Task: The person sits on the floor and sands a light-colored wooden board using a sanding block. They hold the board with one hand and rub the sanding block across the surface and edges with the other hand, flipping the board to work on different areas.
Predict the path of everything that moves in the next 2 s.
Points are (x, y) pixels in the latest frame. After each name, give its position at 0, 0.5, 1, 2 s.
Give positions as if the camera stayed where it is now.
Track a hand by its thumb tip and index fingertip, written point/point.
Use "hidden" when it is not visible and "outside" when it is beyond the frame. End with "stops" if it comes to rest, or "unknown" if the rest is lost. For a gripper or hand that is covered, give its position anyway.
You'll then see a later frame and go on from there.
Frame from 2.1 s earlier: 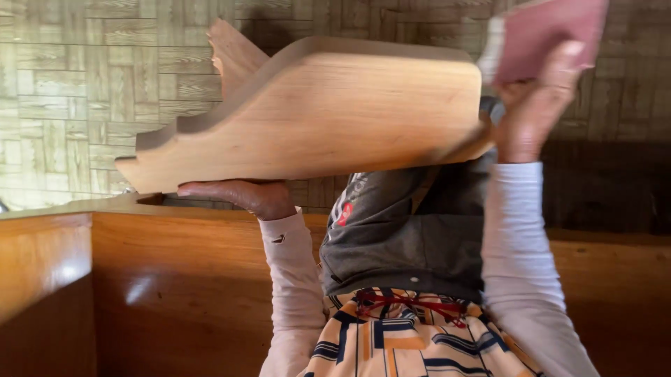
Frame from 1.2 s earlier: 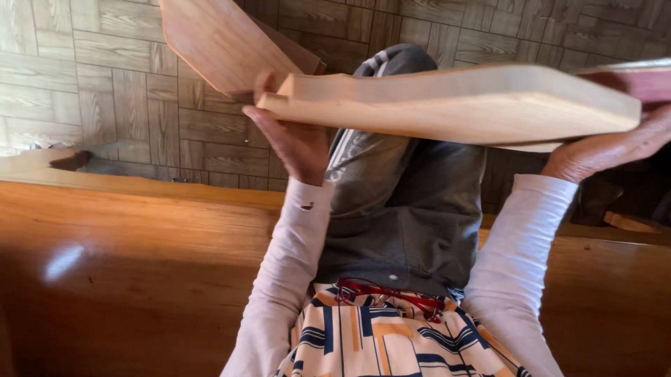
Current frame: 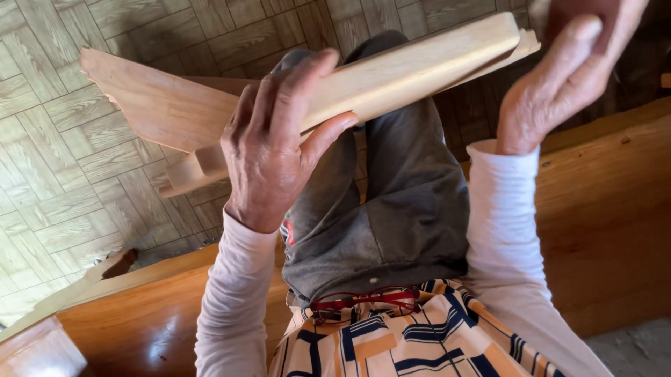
light wooden board with scalloped ends: (372, 89) (352, 99) (351, 96) (388, 93)
sanding block with reddish sandpaper: (579, 21) (428, 68) (487, 45) (506, 37)
left hand: (353, 109)/(324, 61) (340, 124)/(286, 97) (346, 120)/(293, 92) (296, 90)/(304, 75)
right hand: (587, 27)/outside (389, 128)/(394, 71) (459, 94)/(465, 27) (498, 116)/(507, 58)

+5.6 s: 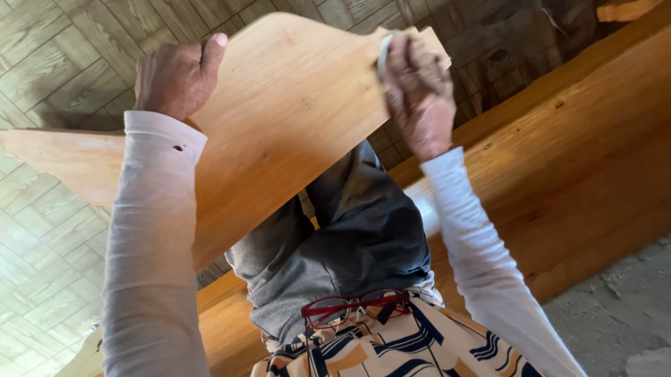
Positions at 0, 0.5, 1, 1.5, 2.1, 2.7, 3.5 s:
light wooden board with scalloped ends: (281, 126) (255, 130) (244, 142) (212, 176) (209, 176) (208, 172) (225, 162)
sanding block with reddish sandpaper: (407, 65) (355, 77) (287, 56) (206, 98) (151, 273) (176, 272) (206, 256)
left hand: (218, 39)/(205, 66) (181, 178)/(133, 158) (143, 255)/(133, 234) (97, 276)/(132, 235) (86, 304)/(125, 233) (85, 310)/(122, 241) (89, 309)/(120, 241)
right hand: (390, 73)/(394, 47) (346, 88)/(338, 62) (273, 86)/(263, 52) (205, 128)/(191, 88) (154, 292)/(140, 278) (191, 299)/(151, 291) (222, 283)/(190, 270)

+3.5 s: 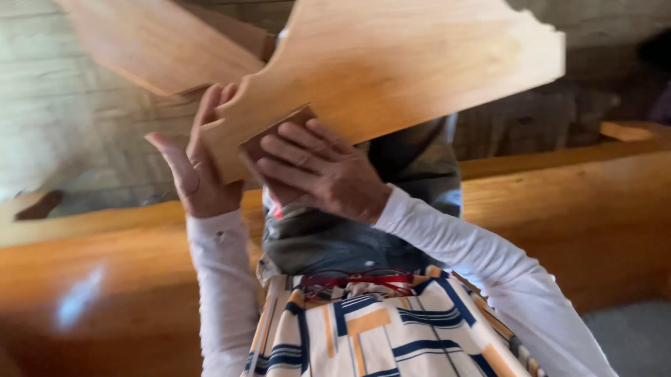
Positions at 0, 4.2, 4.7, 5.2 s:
light wooden board with scalloped ends: (383, 63) (398, 56) (380, 49) (373, 59)
sanding block with reddish sandpaper: (285, 152) (407, 117) (406, 87) (539, 66)
left hand: (162, 139)/(218, 88) (293, 74)/(270, 37) (261, 56)/(233, 83) (240, 68)/(229, 80)
right hand: (284, 188)/(266, 157) (397, 124)/(398, 101) (418, 91)/(403, 61) (511, 62)/(525, 49)

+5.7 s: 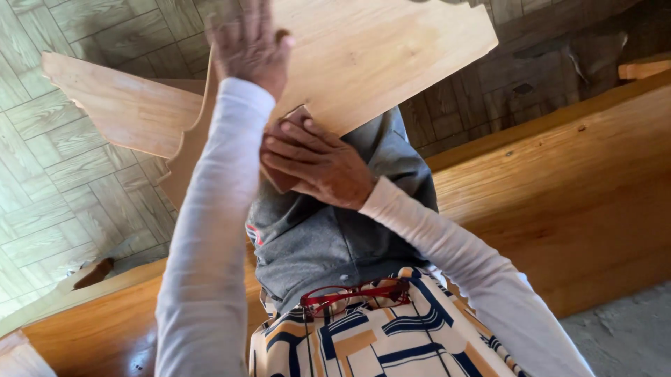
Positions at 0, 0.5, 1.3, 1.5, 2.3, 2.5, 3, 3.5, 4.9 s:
light wooden board with scalloped ends: (330, 68) (323, 87) (315, 84) (321, 95) (328, 77) (319, 90) (324, 80) (311, 84) (330, 79)
sanding block with reddish sandpaper: (294, 149) (479, 43) (327, 13) (305, 56) (245, 83) (308, 11) (257, 63) outside (240, 107)
left hand: (286, 36)/outside (270, 2)/(269, 17) (137, 1)/outside outside (198, 118)/(182, 104) (187, 156)/(175, 145) (164, 163)/(180, 147) (159, 165)/(180, 151) (169, 155)/(173, 140)
right hand: (282, 176)/(266, 149) (453, 53)/(464, 23) (307, 30)/outside (297, 84)/(283, 49) (241, 115)/(221, 80) (298, 47)/(282, 12) (247, 99)/(231, 60) (347, 17)/outside (237, 146)/(222, 113)

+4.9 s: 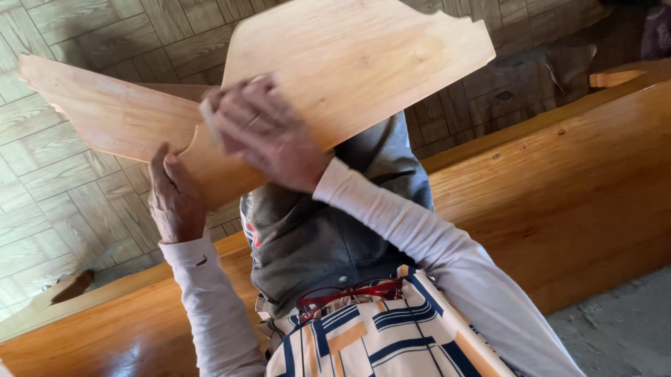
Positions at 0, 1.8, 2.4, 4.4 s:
light wooden board with scalloped ends: (330, 82) (319, 87) (314, 83) (299, 91)
sanding block with reddish sandpaper: (241, 110) (470, 36) (252, 171) (420, 38)
left hand: (169, 159)/(171, 144) (299, 79)/(289, 33) (275, 32)/outside (271, 29)/(260, 40)
right hand: (238, 149)/(223, 116) (445, 48)/(455, 11) (249, 212)/(234, 186) (410, 65)/(413, 36)

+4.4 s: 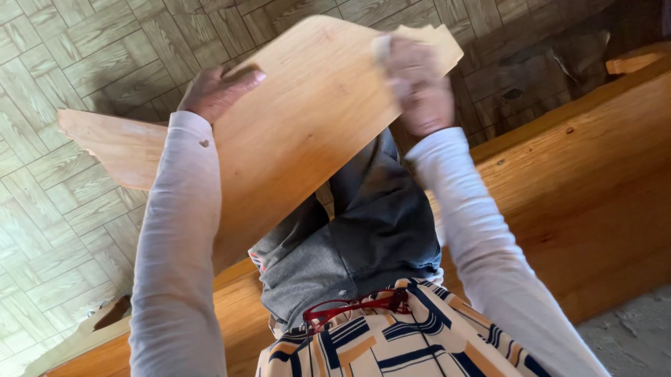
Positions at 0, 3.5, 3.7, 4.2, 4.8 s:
light wooden board with scalloped ends: (294, 126) (335, 146) (333, 144) (324, 155) (320, 161)
sanding block with reddish sandpaper: (407, 61) (287, 191) (316, 167) (414, 114) (435, 98)
left hand: (262, 74)/(253, 85) (201, 160)/(200, 150) (205, 164)/(199, 155) (194, 161)/(192, 150) (183, 170)/(188, 152)
right hand: (400, 88)/(401, 60) (277, 212)/(264, 187) (313, 175)/(292, 161) (394, 109)/(402, 92) (418, 120)/(417, 92)

